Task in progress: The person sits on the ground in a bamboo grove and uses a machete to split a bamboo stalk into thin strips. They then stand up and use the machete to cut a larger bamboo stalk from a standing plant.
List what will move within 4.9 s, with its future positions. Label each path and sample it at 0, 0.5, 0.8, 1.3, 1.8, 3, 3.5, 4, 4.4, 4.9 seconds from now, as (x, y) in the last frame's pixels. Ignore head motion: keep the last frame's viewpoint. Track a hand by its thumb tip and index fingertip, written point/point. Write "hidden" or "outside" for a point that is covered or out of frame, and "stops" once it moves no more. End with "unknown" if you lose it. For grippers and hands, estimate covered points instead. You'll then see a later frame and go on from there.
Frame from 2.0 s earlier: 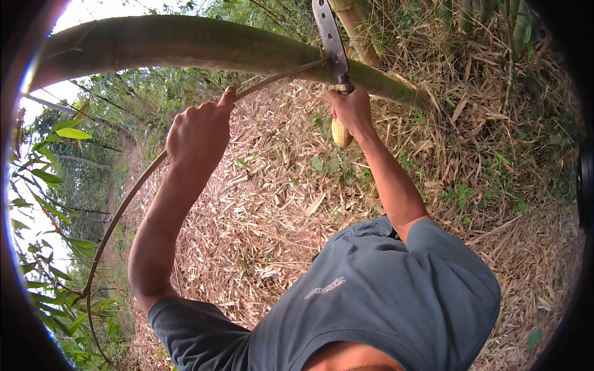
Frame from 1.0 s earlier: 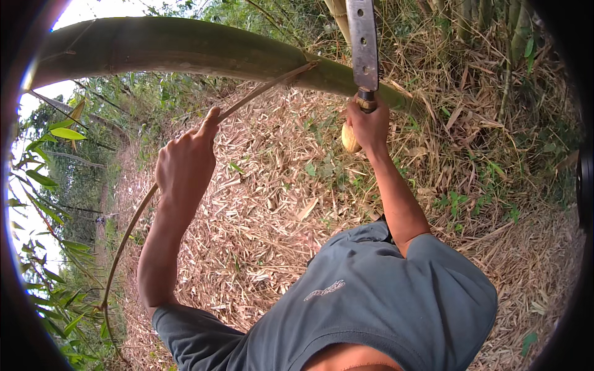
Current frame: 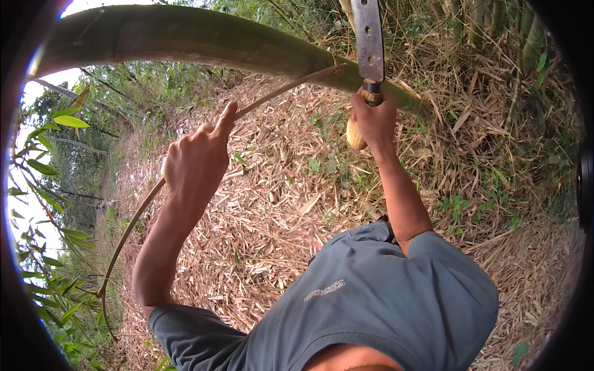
machete with perforated blade and wooden handle: (371, 63) (344, 67) (348, 66) (360, 69) (356, 70) (359, 66) (366, 65) (373, 53) (377, 55) (257, 169)
thin bamboo branch: (159, 185) (176, 167) (152, 212) (196, 159) (198, 149) (203, 136) (190, 126) (174, 120) (210, 67) (173, 242)
left hand: (208, 137)/(228, 106) (241, 117)/(246, 97) (280, 99)/(279, 100) (274, 106)/(276, 104) (281, 94)/(276, 95) (277, 95)/(282, 90) (289, 84)/(292, 88) (288, 104)/(284, 109) (292, 98)/(296, 74) (195, 243)/(219, 233)
right hand: (352, 95)/(357, 99) (333, 97)/(340, 98) (337, 96)/(342, 99) (349, 99)/(356, 103) (349, 99)/(354, 102) (352, 95)/(357, 99) (356, 97)/(360, 104) (350, 86)/(363, 88) (356, 95)/(361, 94) (273, 208)/(279, 199)

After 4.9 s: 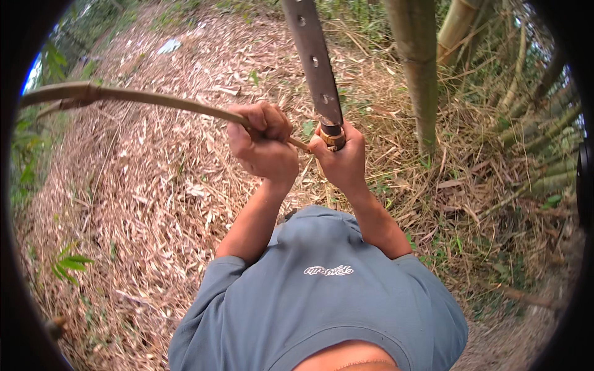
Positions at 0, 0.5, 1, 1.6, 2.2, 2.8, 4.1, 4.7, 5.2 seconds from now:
machete with perforated blade and wooden handle: (324, 93) (266, 126) (284, 123) (349, 124) (339, 121) (344, 144) (423, 232) (435, 106) (425, 95)
thin bamboo branch: (176, 103) (151, 127) (160, 129) (152, 135) (231, 120) (254, 129) (410, 100) (436, 68) (426, 60)
left hand: (221, 117)/(253, 125) (182, 146)/(214, 150) (179, 145)/(210, 150) (160, 139)/(180, 134) (236, 121)/(253, 130) (273, 135)/(279, 127) (348, 101)/(355, 94) (420, 59)/(416, 59) (395, 48)/(389, 49)
right hand: (312, 139)/(322, 134) (275, 150)/(279, 157) (294, 153)/(290, 158) (330, 153)/(344, 153) (320, 161)/(325, 161) (327, 179)/(331, 174) (398, 227)/(398, 229) (411, 123)/(413, 131) (405, 109)/(410, 116)

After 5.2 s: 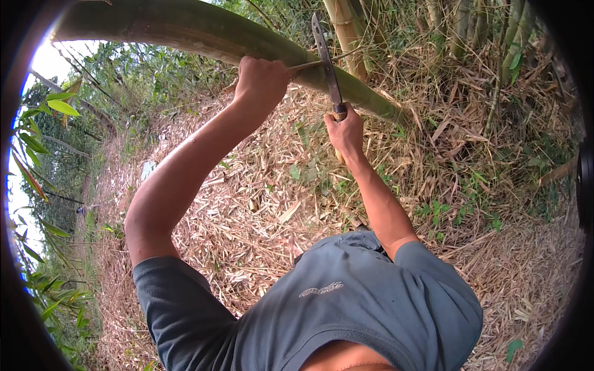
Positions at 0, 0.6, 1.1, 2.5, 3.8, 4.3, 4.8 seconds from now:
machete with perforated blade and wooden handle: (334, 89) (331, 77) (327, 78) (474, 86) (363, 97) (367, 80) (346, 79)
thin bamboo branch: (302, 67) (309, 66) (298, 71) (306, 66) (303, 165) (314, 96) (320, 64)
left hand: (271, 82)/(268, 86) (287, 79)/(286, 81) (280, 78)/(274, 74) (292, 71)/(277, 76) (296, 178)/(297, 175) (298, 107)/(299, 107) (305, 70)/(299, 72)
right hand: (327, 115)/(337, 116) (323, 105)/(334, 107) (319, 107)/(329, 108) (402, 72)/(407, 75) (321, 152)/(320, 141) (353, 109)/(358, 110) (338, 107)/(345, 111)

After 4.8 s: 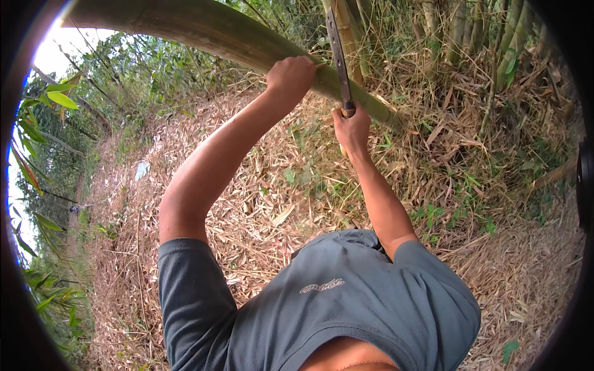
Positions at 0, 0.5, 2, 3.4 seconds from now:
machete with perforated blade and wooden handle: (343, 82) (333, 83) (346, 93) hidden
thin bamboo branch: (319, 66) (321, 67) (324, 79) hidden
left hand: (304, 71)/(299, 73) (299, 77)/(297, 75) (305, 83)/(303, 82) (298, 311)/(298, 317)
right hand: (335, 109)/(342, 113) (325, 107)/(334, 107) (335, 116)/(340, 121) (402, 233)/(407, 231)

